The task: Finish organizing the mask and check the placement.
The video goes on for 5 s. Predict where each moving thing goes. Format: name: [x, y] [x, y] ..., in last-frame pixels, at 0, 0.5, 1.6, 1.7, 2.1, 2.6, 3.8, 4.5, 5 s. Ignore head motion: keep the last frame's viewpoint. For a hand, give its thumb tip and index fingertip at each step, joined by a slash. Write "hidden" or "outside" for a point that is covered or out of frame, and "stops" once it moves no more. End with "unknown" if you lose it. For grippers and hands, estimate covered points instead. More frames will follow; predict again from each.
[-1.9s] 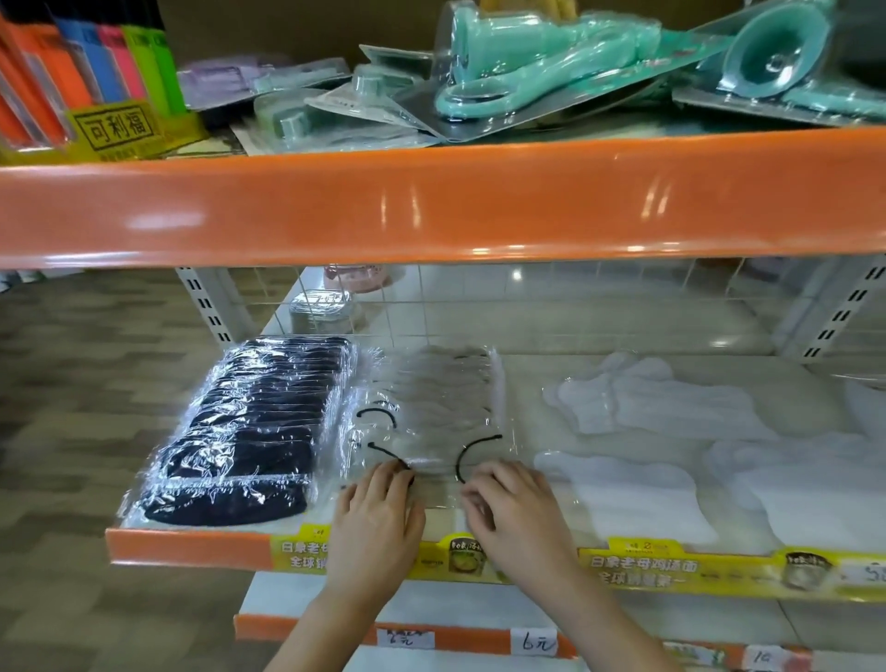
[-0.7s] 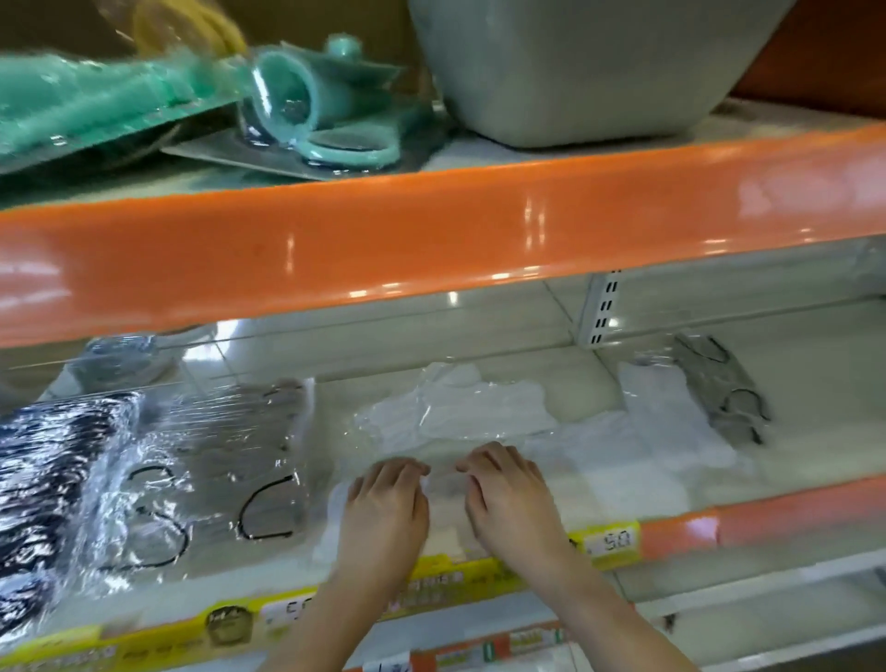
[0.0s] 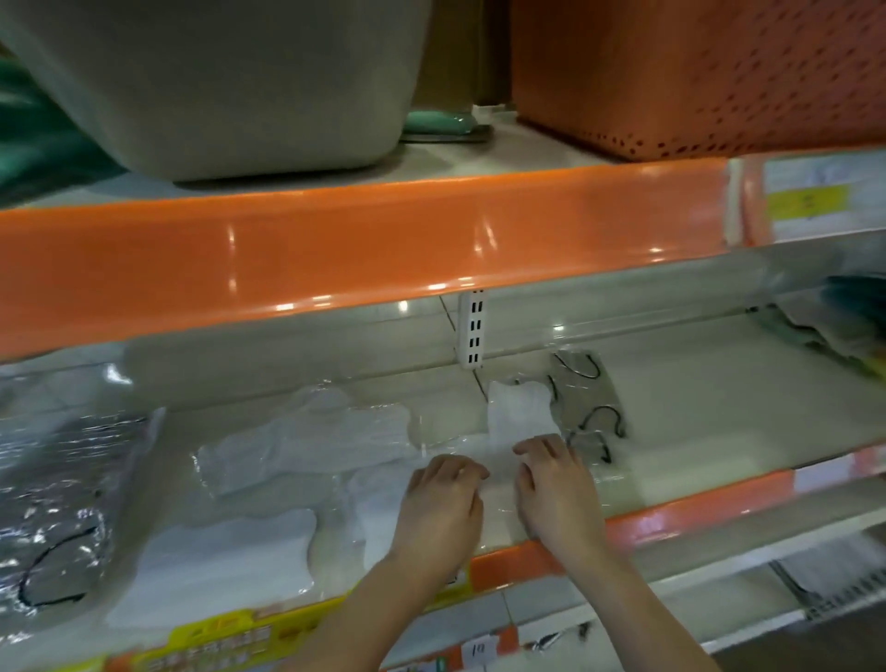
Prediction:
wrapped grey mask with black ear loops: [587, 396] [586, 400] [560, 417] [560, 419] [508, 378] [310, 432] [121, 488] outside outside
wrapped grey mask with black ear loops: [591, 446] hidden hidden hidden hidden [366, 420] [364, 455] stops
left hand: [468, 508]/[486, 488] [564, 464]/[557, 448] [523, 440]/[513, 435] [530, 436]/[519, 432] [504, 374]/[536, 398] [314, 444]/[322, 437] [70, 569]/[78, 531] outside outside
right hand: [527, 484]/[517, 460] [566, 448]/[584, 419] [571, 417]/[572, 416] [586, 416]/[581, 420] [522, 404]/[522, 406] [399, 470]/[376, 458] [103, 507]/[117, 497] [2, 609]/[2, 587] outside/[3, 628]

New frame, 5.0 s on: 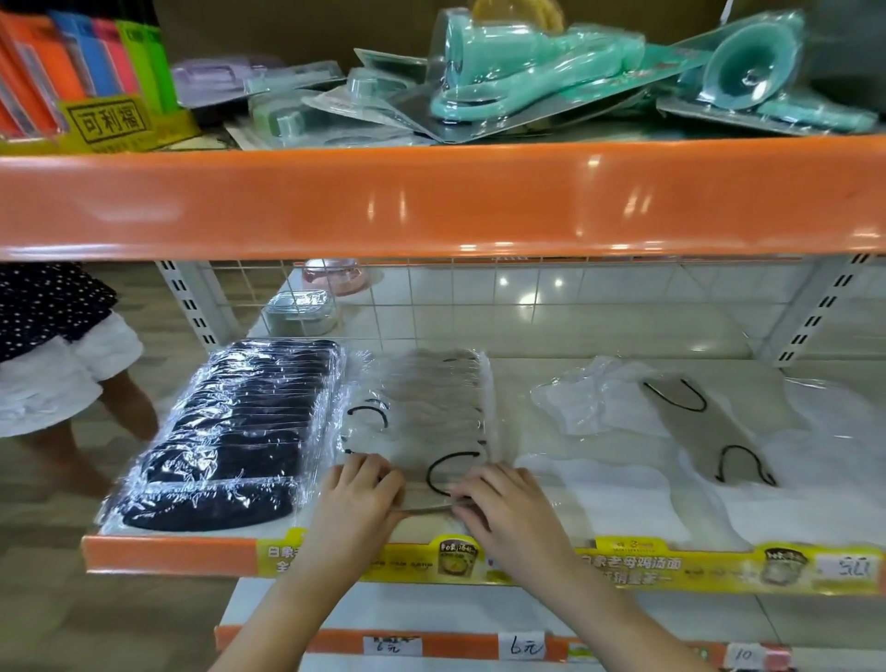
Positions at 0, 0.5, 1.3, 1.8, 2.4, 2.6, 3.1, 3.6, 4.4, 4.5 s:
wrapped grey mask with black ear loops: [707, 430] [707, 430] [707, 430] [707, 430] [704, 431] [703, 436] [728, 451] [623, 435] [445, 424] [428, 419]
left hand: [405, 513]/[391, 498] [427, 510]/[406, 491] [618, 465]/[615, 467] [706, 478]/[710, 473] [698, 489]/[699, 470] [711, 501]/[720, 465] [751, 449]/[744, 451] [587, 425]/[570, 420] [413, 412]/[416, 415] [383, 427]/[394, 424]
right hand: [457, 502]/[454, 497] [455, 504]/[459, 504] [671, 475]/[668, 465] [719, 496]/[736, 469] [751, 486]/[730, 476] [755, 491]/[737, 484] [761, 476]/[743, 457] [708, 427]/[702, 429] [516, 462]/[499, 436] [507, 475]/[475, 445]

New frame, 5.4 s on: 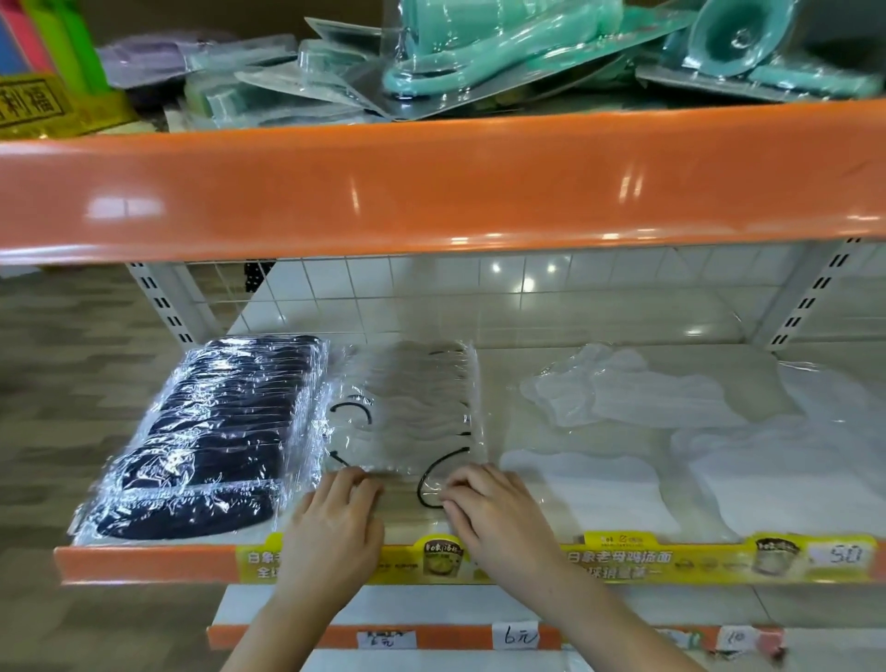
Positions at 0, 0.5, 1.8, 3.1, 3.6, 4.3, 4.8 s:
wrapped white mask: [574, 385] [574, 385] [593, 378] [568, 360] [599, 349] stops
wrapped white mask: [592, 496] [592, 496] [592, 496] [592, 496] [592, 496] [663, 462] [675, 421]
left hand: [366, 516]/[373, 500] [487, 515]/[498, 508] [593, 438]/[593, 423] [558, 399]/[535, 379] [593, 415]/[584, 398] [624, 458]/[597, 436] [603, 409]/[609, 407]
right hand: [447, 500]/[439, 507] [534, 478]/[516, 453] [598, 395]/[598, 365] [571, 391]/[570, 360] [616, 427]/[605, 404] [628, 466]/[625, 446] [667, 428]/[669, 416]

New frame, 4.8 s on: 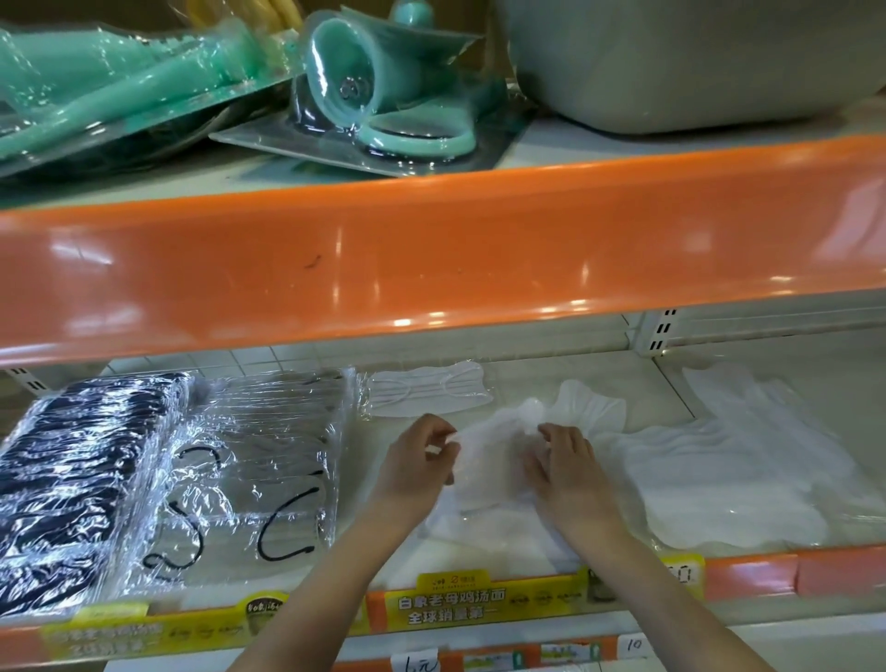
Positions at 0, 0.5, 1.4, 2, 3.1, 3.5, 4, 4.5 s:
wrapped white mask: [491, 457] [424, 439] [431, 411] [413, 405] stops
wrapped white mask: [491, 529] [491, 529] [491, 529] [491, 529] [491, 529] [475, 489] [474, 494] [463, 505]
left hand: [450, 440]/[453, 438] [359, 412]/[372, 387] [381, 427]/[380, 380] [438, 446]/[426, 412] [468, 465]/[456, 433] [483, 508]/[456, 484] [471, 508]/[465, 484] [426, 468]/[439, 455]
right hand: [524, 451]/[535, 437] [493, 415]/[528, 389] [526, 388]/[522, 394] [499, 398]/[509, 371] [481, 432]/[470, 416] [481, 508]/[484, 465] [486, 513]/[483, 483] [492, 485]/[506, 486]

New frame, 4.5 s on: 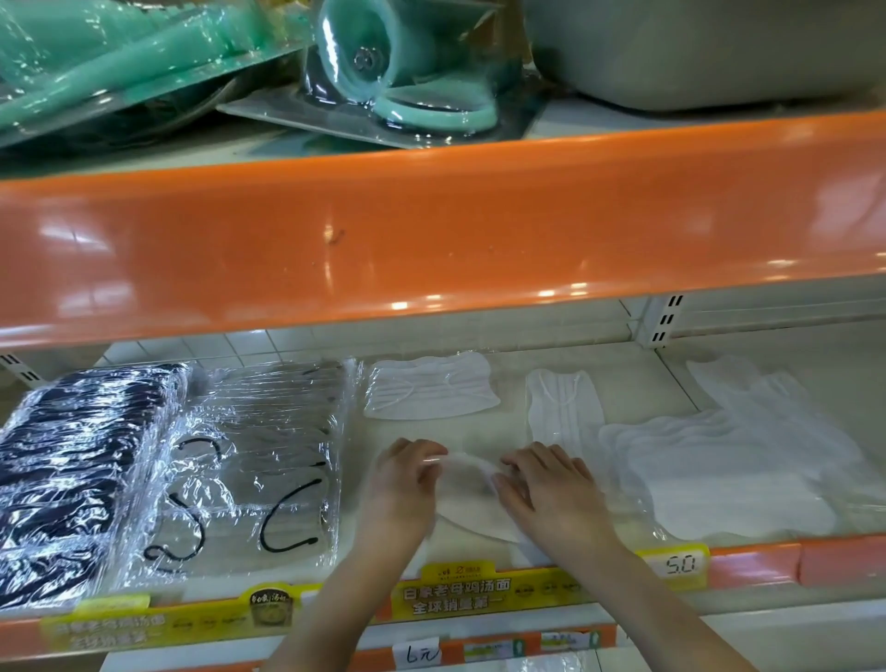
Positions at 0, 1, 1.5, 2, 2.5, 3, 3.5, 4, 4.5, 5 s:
wrapped white mask: [476, 495] [467, 430] [434, 424] [415, 429] [449, 379] [443, 392] [439, 397] [430, 401] [435, 395] [435, 395]
wrapped white mask: [565, 418] [565, 418] [565, 418] [565, 418] [565, 418] [565, 418] [565, 418] [565, 418] [565, 418] [624, 414]
left hand: [430, 459]/[443, 446] [489, 493]/[461, 425] [427, 455]/[437, 434] [340, 418]/[310, 375] [397, 389]/[409, 373] [397, 398]/[413, 378] [426, 416]/[427, 403] [430, 415]/[425, 408] [512, 414]/[518, 398] [542, 481]/[540, 447]
right hand: [497, 475]/[510, 476] [505, 405]/[499, 415] [439, 494]/[432, 459] [510, 433]/[495, 433] [510, 356]/[490, 349] [502, 418]/[482, 397] [499, 409]/[483, 400] [461, 422]/[467, 415] [540, 433]/[537, 415] [544, 513]/[561, 472]

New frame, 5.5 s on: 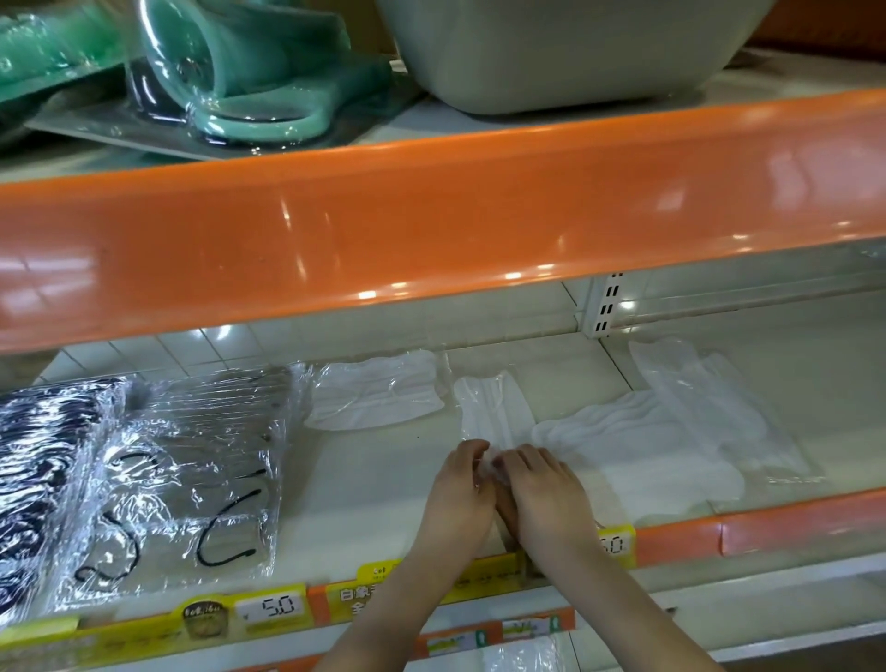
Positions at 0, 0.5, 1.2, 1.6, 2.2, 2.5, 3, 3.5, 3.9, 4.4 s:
wrapped white mask: [496, 423] [512, 423] [386, 435] [384, 431] [373, 386] [372, 396] [372, 402] stops
left hand: [481, 473]/[488, 444] [539, 463]/[521, 426] [347, 451]/[350, 434] [358, 445]/[354, 430] [312, 392]/[325, 368] [322, 421]/[344, 394] [369, 428]/[374, 415] [376, 430]/[381, 422] [530, 443]/[533, 447] [617, 499]/[586, 470]
right hand: [500, 498]/[502, 478] [524, 421]/[504, 430] [473, 450]/[460, 435] [450, 410]/[442, 415] [429, 347]/[411, 341] [434, 387]/[415, 383] [423, 404]/[425, 401] [436, 417]/[432, 404] [542, 433]/[534, 419] [602, 485]/[608, 416]

